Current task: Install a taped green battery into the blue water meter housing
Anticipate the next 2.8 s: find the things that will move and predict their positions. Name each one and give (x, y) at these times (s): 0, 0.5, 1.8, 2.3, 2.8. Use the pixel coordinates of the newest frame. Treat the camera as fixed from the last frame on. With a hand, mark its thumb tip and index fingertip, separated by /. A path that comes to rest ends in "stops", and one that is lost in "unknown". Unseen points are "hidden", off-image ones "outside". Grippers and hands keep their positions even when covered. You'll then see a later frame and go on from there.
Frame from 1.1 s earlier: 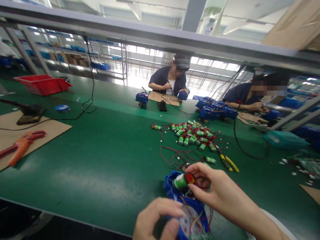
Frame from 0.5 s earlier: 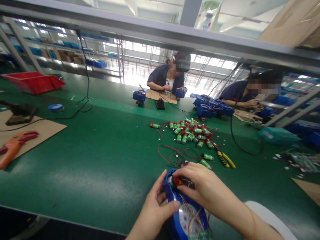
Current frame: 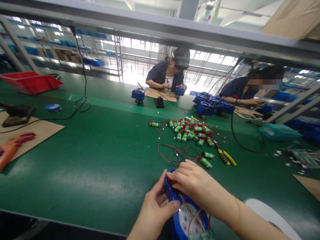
green battery with red taped end: (171, 180) (175, 183) (181, 184) stops
blue water meter housing: (185, 209) (192, 216) (220, 205) stops
green circuit board: (201, 236) (201, 236) (201, 236) (201, 236) (208, 230)
left hand: (179, 201)/(167, 173) (180, 203)/(166, 172) (209, 153)/(200, 161) (198, 141)/(191, 149) outside
right hand: (172, 184)/(171, 182) (176, 190)/(171, 178) (198, 163)/(194, 175) (205, 167)/(203, 178) (212, 166)/(205, 177)

